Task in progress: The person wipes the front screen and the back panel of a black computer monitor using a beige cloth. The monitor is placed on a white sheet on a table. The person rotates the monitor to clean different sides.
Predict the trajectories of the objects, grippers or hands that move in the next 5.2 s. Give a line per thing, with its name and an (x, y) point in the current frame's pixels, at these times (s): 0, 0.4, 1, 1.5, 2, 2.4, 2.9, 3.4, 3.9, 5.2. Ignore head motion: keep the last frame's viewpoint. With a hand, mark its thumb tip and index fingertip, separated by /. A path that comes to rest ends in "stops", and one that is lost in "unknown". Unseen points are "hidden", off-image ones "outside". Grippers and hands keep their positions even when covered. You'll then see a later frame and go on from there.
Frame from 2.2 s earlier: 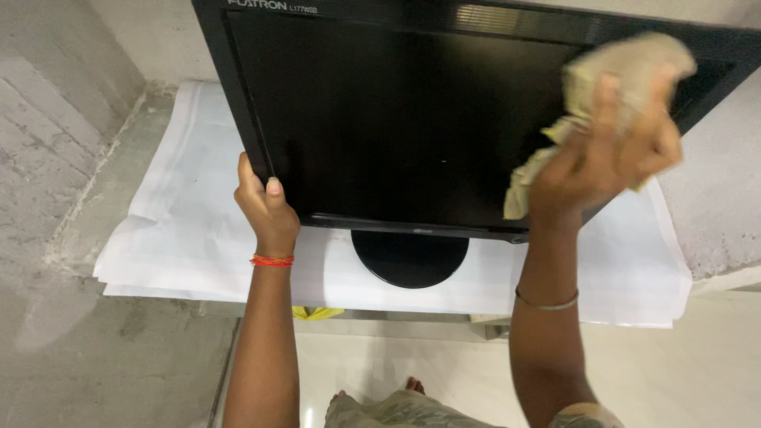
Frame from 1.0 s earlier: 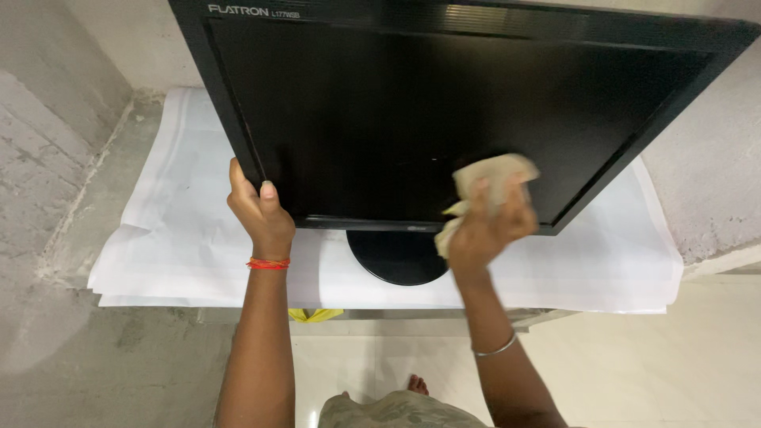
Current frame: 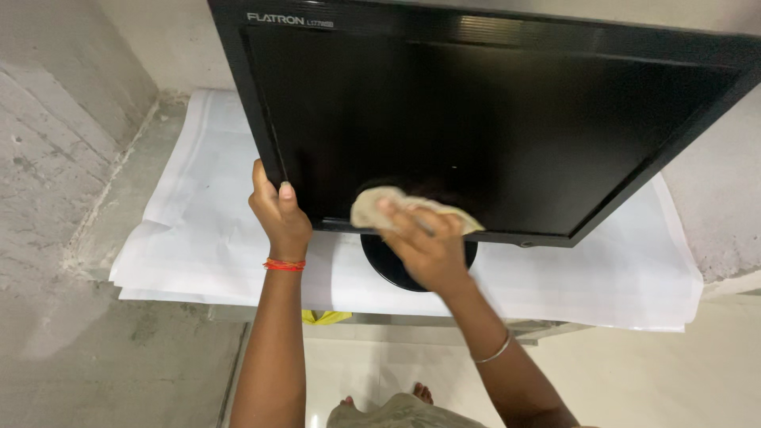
beige cloth: (407, 212) (610, 153) (617, 139) (411, 104) (372, 212) (504, 220) (464, 262) (467, 256) (430, 262) (477, 272)
left hand: (285, 182)/(289, 167) (285, 181)/(288, 169) (286, 179)/(288, 169) (288, 180)/(285, 160) (276, 190)/(286, 159) (272, 184)/(284, 164) (366, 267)/(342, 243) (391, 225)/(386, 223) (385, 223)/(382, 220) (414, 235)/(409, 228)
right hand: (386, 235)/(382, 228) (576, 167)/(609, 132) (580, 151)/(646, 110) (381, 129)/(381, 93) (358, 233)/(345, 217) (485, 229)/(482, 217) (460, 265)/(453, 250) (448, 212)/(457, 200) (411, 272)/(403, 251) (455, 225)/(455, 219)

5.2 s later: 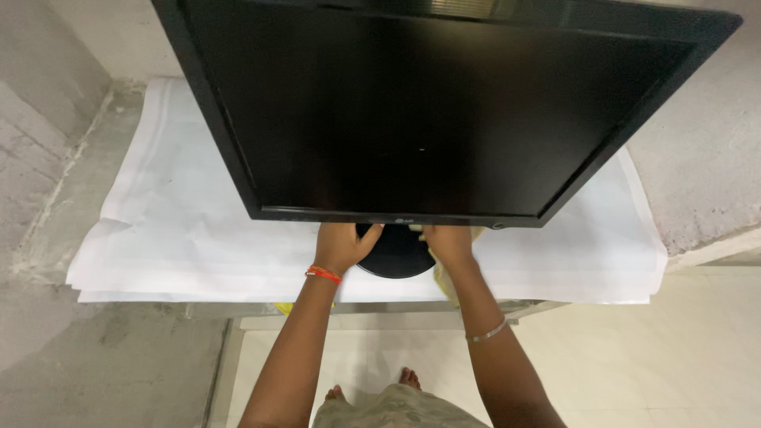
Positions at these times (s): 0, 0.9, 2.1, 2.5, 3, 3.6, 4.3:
beige cloth: (448, 256) (410, 245) hidden (391, 256) (435, 260) (454, 258) (461, 247)
left hand: (383, 222)/(378, 216) (374, 220)/(369, 215) (354, 212)/(351, 212) (355, 212)/(351, 214) (365, 216)/(360, 219) stops
right hand: (425, 210)/(424, 205) (383, 258)/(374, 239) (328, 211)/(331, 207) (360, 237)/(359, 240) (427, 214)/(428, 213) (428, 225)/(422, 220) (425, 225)/(424, 221)

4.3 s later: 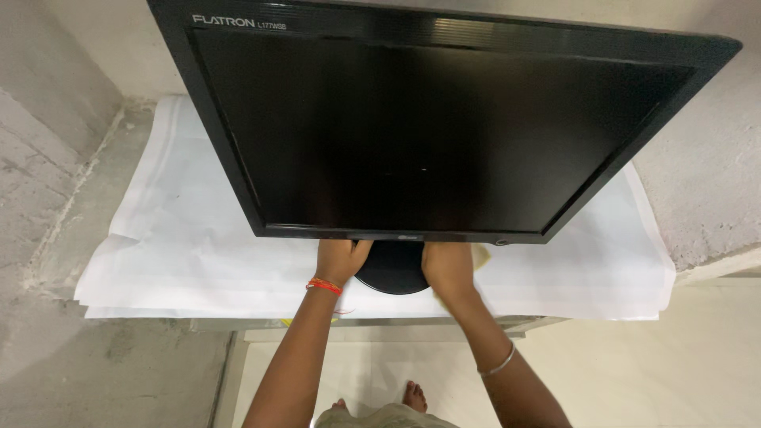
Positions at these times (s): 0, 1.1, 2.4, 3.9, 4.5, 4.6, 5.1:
beige cloth: (466, 262) (405, 268) (454, 277) (456, 259) (448, 248) (449, 245) (452, 269)
left hand: (373, 231)/(366, 237) (369, 227)/(364, 232) (393, 243)/(380, 235) (384, 231)/(376, 225) (387, 236)/(380, 232) (384, 237)/(377, 231) (393, 232)/(380, 225)
right hand: (430, 239)/(429, 235) (375, 260)/(365, 263) (426, 259)/(417, 236) (418, 257)/(411, 233) (424, 222)/(425, 216) (423, 218)/(425, 216) (403, 254)/(415, 228)

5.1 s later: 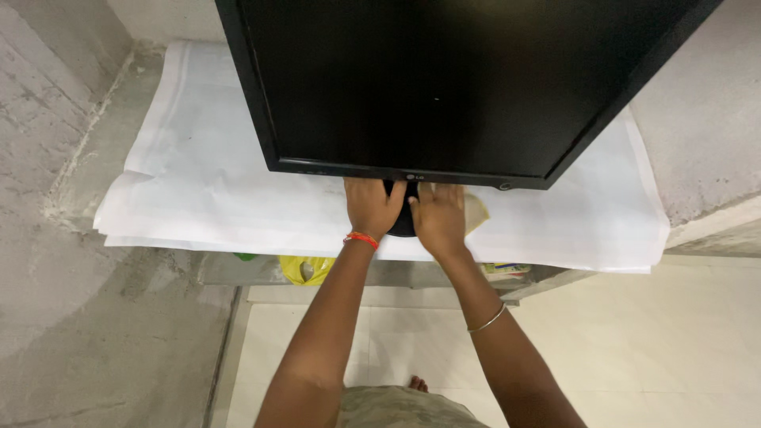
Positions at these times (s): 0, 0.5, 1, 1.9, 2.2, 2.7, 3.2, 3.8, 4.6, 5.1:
beige cloth: (458, 214) (425, 216) (415, 201) (402, 194) (419, 213) (450, 222) (451, 217) (463, 211) (444, 220) (438, 209)
left hand: (403, 176)/(391, 169) (391, 184)/(376, 168) (389, 186)/(378, 172) (382, 180)/(370, 164) (378, 180)/(368, 162) (390, 175)/(383, 174) (389, 177)/(385, 180) (389, 175)/(384, 176) (389, 180)/(384, 178) (390, 174)/(384, 171)
right hand: (412, 199)/(424, 174) (395, 213)/(389, 215) (368, 202)/(372, 200) (362, 177)/(364, 183) (374, 205)/(375, 197) (430, 187)/(428, 178) (429, 148)/(434, 141) (428, 176)/(429, 170) (442, 162)/(448, 150) (441, 132)/(445, 124)

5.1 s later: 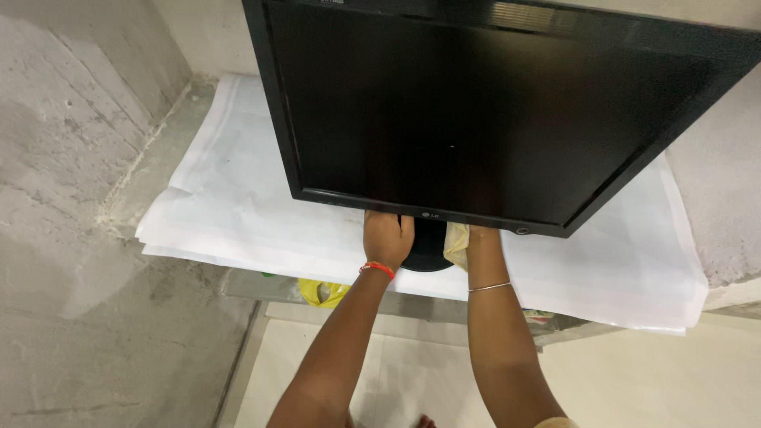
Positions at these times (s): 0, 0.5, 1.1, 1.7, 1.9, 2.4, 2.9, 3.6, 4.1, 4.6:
beige cloth: (457, 244) (440, 252) (455, 247) (432, 243) (424, 249) (409, 262) (417, 266) (457, 256) stops
left hand: (408, 207)/(403, 204) (408, 210)/(404, 208) (411, 212)/(405, 210) (394, 204)/(387, 199) (394, 203)/(383, 196) (389, 201)/(378, 190) (400, 213)/(383, 196) (406, 210)/(395, 203) stops
right hand: (464, 168)/(468, 161) (447, 212)/(452, 202) (417, 254)/(430, 219) (396, 236)/(396, 226) (387, 234)/(391, 212) (375, 209)/(375, 212) (387, 232)/(386, 231) (456, 210)/(456, 205) (452, 201)/(453, 194) (427, 246)/(429, 223)

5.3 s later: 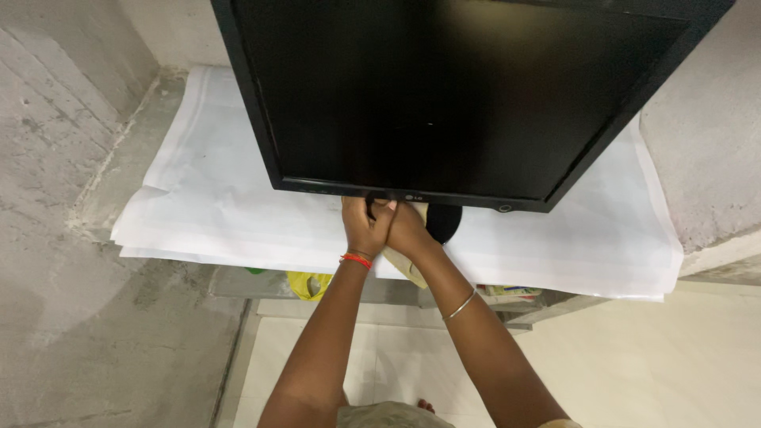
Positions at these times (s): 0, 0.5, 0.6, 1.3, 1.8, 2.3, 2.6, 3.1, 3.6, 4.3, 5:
beige cloth: (407, 244) (397, 250) (402, 247) (442, 244) (452, 233) (443, 231) (445, 239) (458, 246) (453, 241) (462, 244) (454, 240)
left hand: (395, 204)/(380, 187) (389, 201)/(377, 186) (394, 205)/(380, 187) (403, 203)/(392, 191) (405, 202)/(395, 194) (403, 201)/(396, 194) (397, 196)/(390, 191) (416, 200)/(387, 196) (413, 195)/(387, 194) (416, 205)/(389, 201) (407, 207)/(391, 204)
right hand: (370, 218)/(374, 225) (368, 205)/(371, 212) (368, 211)/(373, 215) (429, 213)/(426, 215) (430, 177)/(434, 166) (423, 173)/(431, 158) (430, 204)/(430, 199) (443, 208)/(435, 200) (443, 195)/(441, 190) (430, 217)/(429, 210) (422, 231)/(422, 229)

